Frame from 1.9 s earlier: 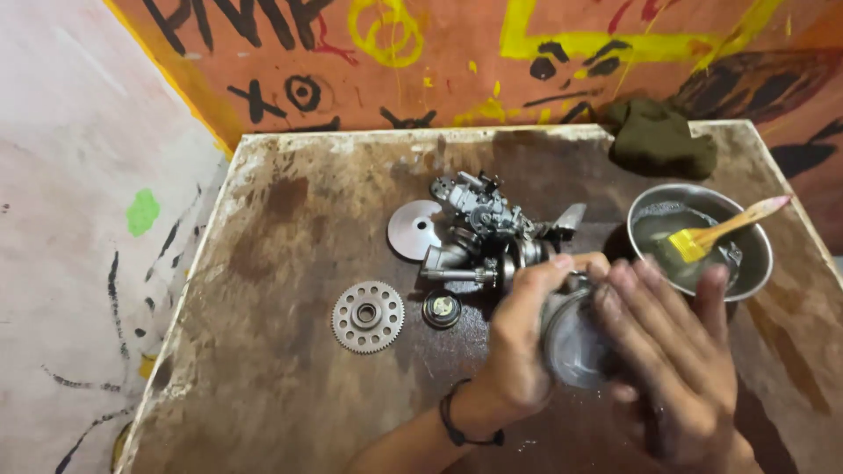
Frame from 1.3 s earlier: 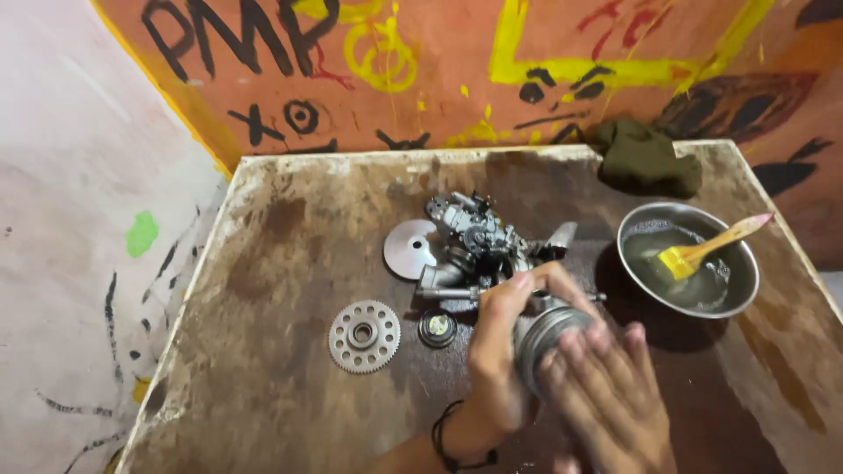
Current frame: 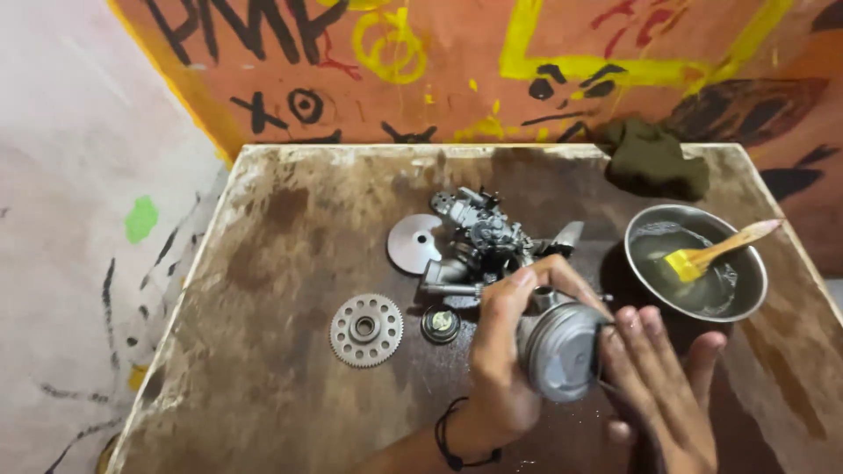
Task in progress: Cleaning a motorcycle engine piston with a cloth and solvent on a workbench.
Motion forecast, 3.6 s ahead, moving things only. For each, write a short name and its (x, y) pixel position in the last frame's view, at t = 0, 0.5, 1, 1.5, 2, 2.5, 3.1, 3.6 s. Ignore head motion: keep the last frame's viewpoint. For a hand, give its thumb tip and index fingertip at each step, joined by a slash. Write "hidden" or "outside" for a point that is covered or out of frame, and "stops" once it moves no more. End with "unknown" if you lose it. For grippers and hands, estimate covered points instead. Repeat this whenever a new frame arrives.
silver metal piston: (564, 348) (560, 339) (578, 347) (593, 347) (581, 329) (550, 321) (576, 357) (580, 363)
dark folded sandpaper: (630, 416) (646, 441) (647, 434) (647, 427) (653, 386) hidden hidden hidden
left hand: (514, 273)/(585, 304) (507, 262)/(578, 302) (588, 328)/(576, 268) (560, 282)/(622, 297) (549, 274)/(586, 273) (551, 289)/(579, 274) (557, 273)/(603, 339) (574, 313)/(580, 290)
right hand: (629, 394)/(617, 327) (639, 408)/(625, 338) (605, 391)/(595, 338) (592, 403)/(597, 322) (594, 394)/(589, 328) (561, 382)/(544, 321) (636, 359)/(626, 286) (635, 365)/(641, 280)

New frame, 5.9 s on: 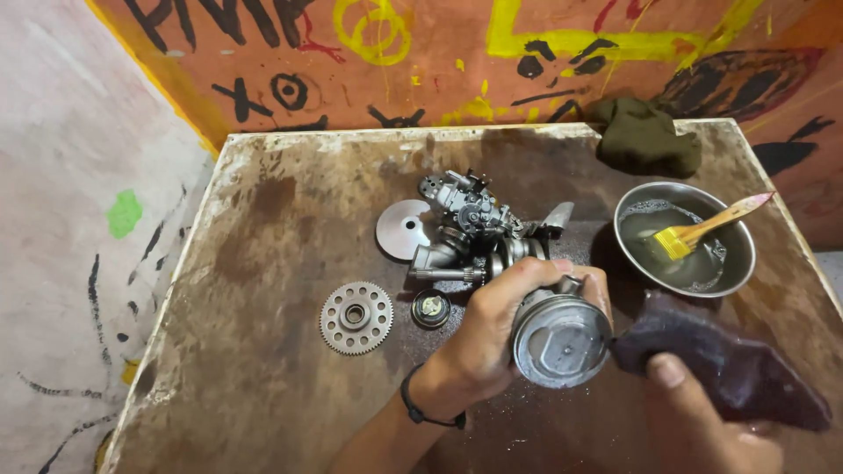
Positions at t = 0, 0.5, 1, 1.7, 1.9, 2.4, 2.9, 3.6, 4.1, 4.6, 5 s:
silver metal piston: (561, 337) (544, 323) (543, 299) (548, 303) (544, 298) (557, 332) (553, 327) (552, 315) (557, 332) (558, 337) (579, 345)
dark folded sandpaper: hidden (730, 369) (602, 322) (609, 305) (600, 329) (599, 368) (593, 380) (580, 369) (578, 367) (584, 380) (629, 356)
left hand: (555, 258)/(582, 323) (533, 245)/(570, 304) (520, 234)/(557, 273) (515, 246)/(560, 264) (503, 244)/(550, 259) (537, 255)/(579, 317) (529, 255)/(573, 308) (520, 252)/(567, 294) (526, 258)/(575, 295) (545, 263)/(582, 326) (562, 270)/(597, 342)

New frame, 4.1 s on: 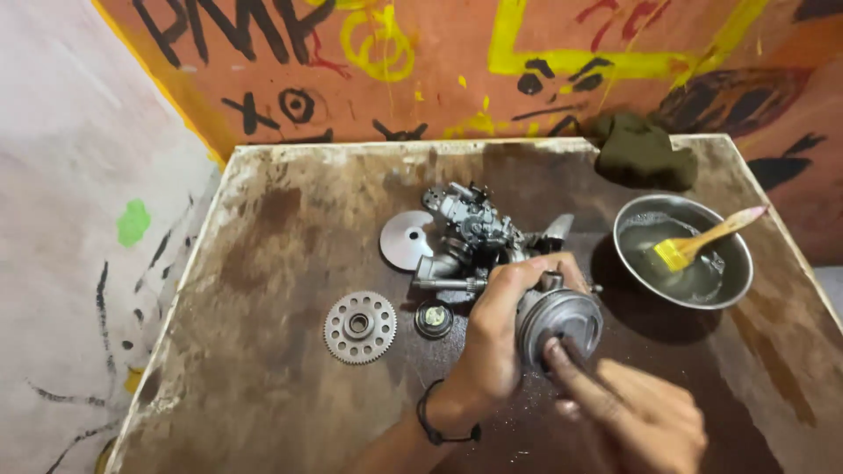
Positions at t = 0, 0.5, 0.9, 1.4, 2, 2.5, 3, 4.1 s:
silver metal piston: (558, 327) (560, 331) (581, 339) (585, 338) (596, 356) (600, 354) (597, 354) (592, 358)
dark folded sandpaper: (580, 361) (586, 374) (629, 349) (639, 347) (641, 378) (665, 368) (653, 378) (659, 375)
left hand: (527, 255)/(575, 290) (546, 259)/(582, 320) (562, 266)/(598, 335) (568, 265)/(601, 333) (582, 281)/(609, 354) (586, 282)/(619, 346) (576, 279)/(614, 342) (576, 281)/(618, 349)
right hand: (606, 345)/(595, 299) (597, 390)/(589, 351) (600, 382)/(596, 346) (607, 385)/(604, 353) (610, 411)/(608, 374) (646, 421)/(626, 375) (646, 401)/(632, 368) (648, 409)/(641, 372)

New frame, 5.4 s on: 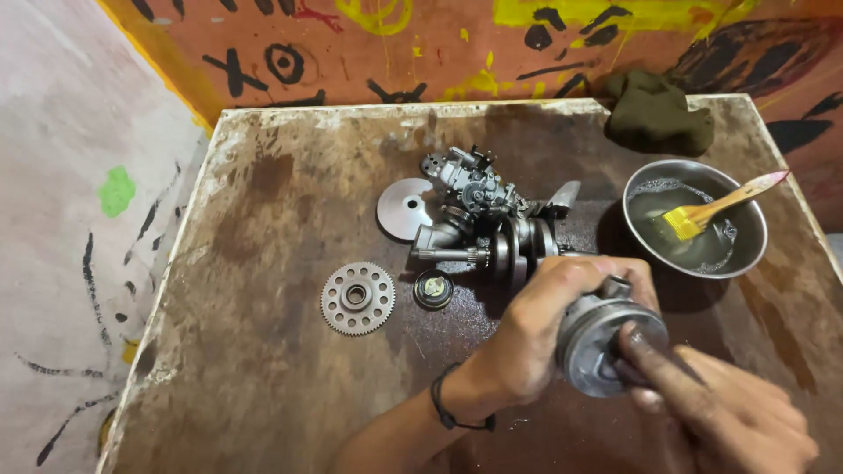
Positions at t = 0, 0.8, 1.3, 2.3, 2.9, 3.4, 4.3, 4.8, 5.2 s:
silver metal piston: (609, 344) (576, 335) (574, 332) (623, 362) (600, 345) (590, 340) (586, 335) (585, 330) (582, 329)
dark folded sandpaper: (659, 363) (609, 392) (628, 377) (690, 372) (646, 376) (665, 375) (662, 362) (661, 346) (625, 388)
left hand: (590, 267)/(625, 338) (556, 255)/(605, 329) (560, 252)/(605, 327) (615, 287)/(640, 347) (590, 271)/(621, 339) (570, 252)/(612, 330) (585, 259)/(608, 327) (554, 259)/(604, 300) (545, 252)/(612, 311)
right hand: (647, 413)/(615, 363) (615, 393)/(593, 346) (619, 387)/(615, 347) (665, 401)/(655, 361) (614, 425)/(620, 385) (635, 382)/(653, 347) (590, 375)/(613, 331) (596, 356)/(626, 310) (582, 378)/(600, 334)

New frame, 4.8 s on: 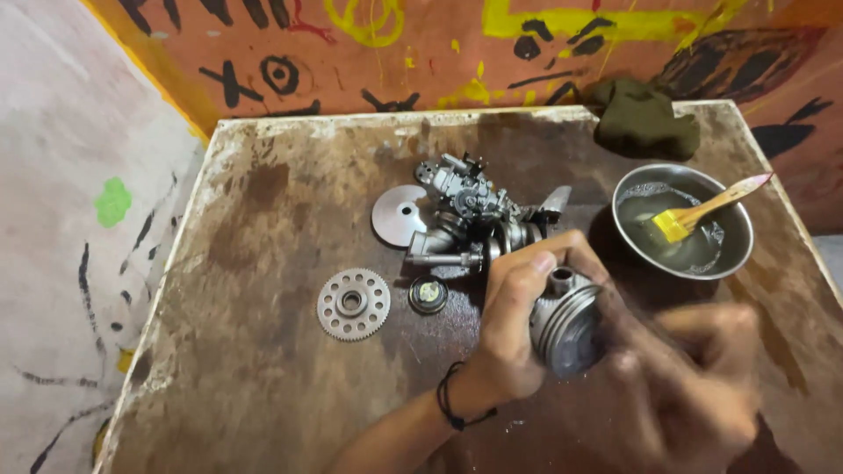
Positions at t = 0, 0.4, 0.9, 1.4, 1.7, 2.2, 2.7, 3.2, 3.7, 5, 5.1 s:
silver metal piston: (570, 325) (567, 325) (560, 319) (534, 317) (545, 294) (574, 315) (539, 263) (480, 260) (499, 225) (448, 244) (443, 247)
dark folded sandpaper: (645, 340) (611, 382) (605, 384) (596, 375) (609, 320) (643, 323) hidden hidden hidden hidden hidden
olive green cloth: (643, 120) (643, 120) (643, 120) (643, 120) (643, 120) (643, 120) (643, 120) (611, 117) (551, 90) (501, 248) (528, 273)
left hand: (538, 256)/(590, 296) (530, 249)/(597, 307) (524, 246)/(596, 306) (495, 255)/(555, 280) (507, 248)/(534, 250) (559, 238)/(580, 309) (510, 203)/(551, 250) (451, 188)/(502, 232) (467, 195)/(480, 189) (438, 202)/(479, 192) (424, 183)/(474, 228)
right hand: (583, 351)/(611, 305) (570, 374)/(586, 329) (575, 404)/(584, 360) (551, 373)/(563, 326) (543, 350)/(559, 305) (601, 368)/(596, 340) (736, 261)/(732, 244) (623, 154)/(643, 118) (599, 138)/(603, 96) (532, 319)/(526, 267) (565, 326)/(558, 284)

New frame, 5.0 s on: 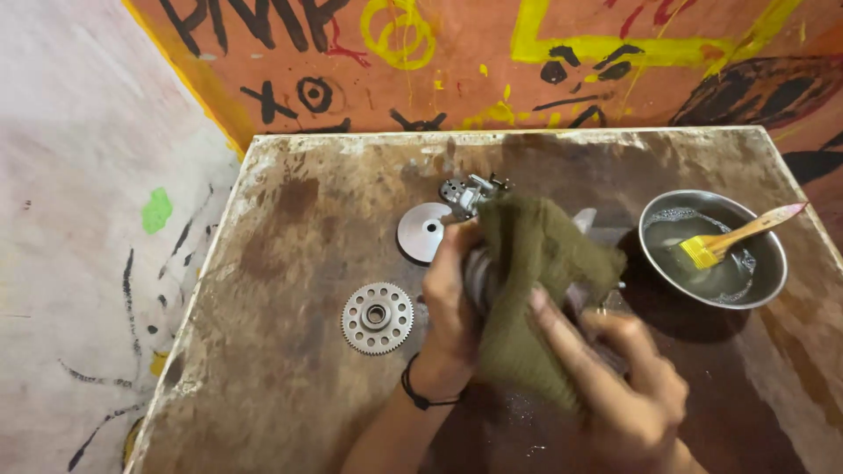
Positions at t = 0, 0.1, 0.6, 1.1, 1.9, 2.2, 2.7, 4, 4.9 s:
silver metal piston: (479, 276) (475, 280) (515, 316) (522, 308) (547, 321) (534, 333) (521, 360) (568, 337) (562, 318)
dark folded sandpaper: hidden hidden hidden hidden (614, 332) (605, 363) (615, 388) (624, 397) (598, 366)
olive green cloth: (537, 290) (562, 312) (729, 148) (695, 163) stops
left hand: (470, 235)/(510, 227) (458, 218)/(506, 264) (491, 241)/(548, 305) (501, 231)/(560, 293) (520, 251)/(567, 295) (506, 261)/(559, 313) (494, 290)/(558, 337) (549, 273)/(571, 308) (520, 264)/(571, 291)
right hand: (562, 353)/(556, 303) (594, 361)/(588, 319) (731, 137)/(752, 127) (803, 143)/(793, 98) (579, 327)/(599, 317) (564, 346)/(584, 344) (560, 376)/(577, 374) (582, 381)/(586, 355) (561, 352)/(579, 344)

